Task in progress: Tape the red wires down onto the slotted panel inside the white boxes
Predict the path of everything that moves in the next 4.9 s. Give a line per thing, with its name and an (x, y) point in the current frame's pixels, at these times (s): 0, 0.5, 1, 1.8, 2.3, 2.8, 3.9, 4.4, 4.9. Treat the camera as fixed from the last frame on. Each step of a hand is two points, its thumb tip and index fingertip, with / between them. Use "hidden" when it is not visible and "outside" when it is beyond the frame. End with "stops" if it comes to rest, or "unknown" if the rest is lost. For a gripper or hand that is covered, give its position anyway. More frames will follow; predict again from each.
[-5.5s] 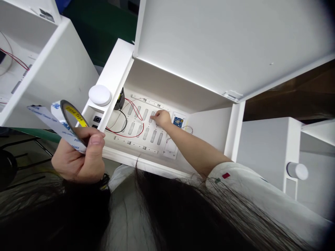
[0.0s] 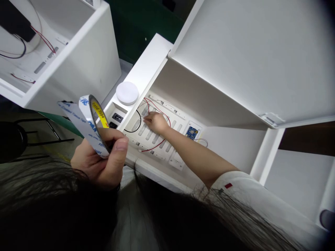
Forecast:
red wires: (167, 119) (166, 131) (169, 130) (167, 119) (168, 126) (168, 132) (169, 130) (169, 127) (167, 135)

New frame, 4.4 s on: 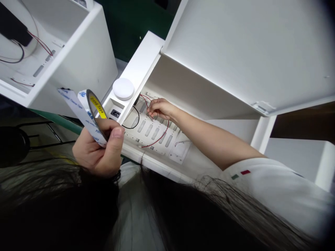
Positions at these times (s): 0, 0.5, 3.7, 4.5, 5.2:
red wires: (167, 123) (166, 130) (167, 117) (167, 117) (167, 126)
right hand: (149, 110)/(150, 107) (143, 115)/(142, 116) (264, 241)/(262, 231) (145, 120)/(144, 118) (146, 114)/(146, 117)

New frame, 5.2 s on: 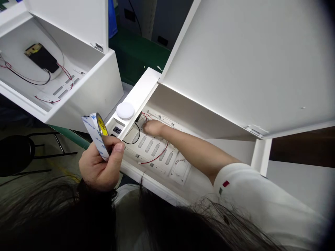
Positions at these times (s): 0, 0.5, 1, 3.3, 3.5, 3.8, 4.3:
roll of double-sided tape with yellow core: (99, 135) (98, 134) (99, 134) (144, 170) (165, 194) (150, 192) (150, 199)
red wires: (167, 143) (167, 138) (168, 138) (189, 172) stops
left hand: (121, 144)/(121, 148) (120, 144)/(121, 148) (120, 143)/(121, 149) (149, 204)/(144, 206) (171, 223)/(156, 214) (166, 226)/(161, 212) (163, 201)/(168, 197)

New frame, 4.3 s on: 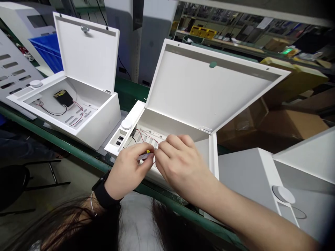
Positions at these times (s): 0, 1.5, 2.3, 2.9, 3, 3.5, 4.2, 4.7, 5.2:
roll of double-sided tape with yellow core: (146, 154) (112, 140) (112, 140) (114, 138) (114, 139) (115, 139) (133, 142) (149, 151) (153, 150)
red wires: (150, 137) (157, 142) (157, 143) (157, 143) (157, 143) (158, 144) (154, 133) stops
left hand: (152, 154)/(155, 155) (108, 142)/(106, 135) (109, 141)/(107, 135) (112, 139)/(109, 135) (112, 140)/(109, 135) (112, 140)/(109, 134) (137, 145)/(139, 131) (147, 149)/(156, 136) (157, 149)/(159, 147)
right hand: (157, 154)/(162, 162) (140, 145)/(142, 144) (140, 146)/(139, 145) (140, 143)/(143, 143) (140, 142)/(142, 143) (139, 146)/(143, 146) (150, 131)/(144, 132) (154, 146)/(152, 150) (162, 146)/(160, 149)

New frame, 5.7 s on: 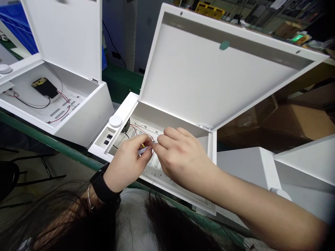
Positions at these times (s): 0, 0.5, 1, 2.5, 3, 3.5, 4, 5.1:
roll of double-sided tape with yellow core: (145, 149) (119, 131) (121, 137) (124, 137) (125, 137) (124, 138) (142, 146) (162, 148)
red wires: (144, 133) (144, 133) (144, 133) (150, 136) (152, 144) (141, 132) stops
left hand: (150, 147)/(153, 149) (115, 126)/(113, 123) (120, 138)/(118, 135) (121, 139)/(121, 134) (123, 139)/(121, 135) (124, 140)/(122, 131) (142, 152)/(150, 136) (162, 154)/(165, 137)
right hand: (157, 146)/(157, 154) (148, 132)/(147, 131) (148, 145)/(149, 138) (146, 148)/(146, 145) (147, 143)/(150, 143) (143, 153)/(148, 145) (149, 151)/(140, 151) (169, 150)/(168, 152)

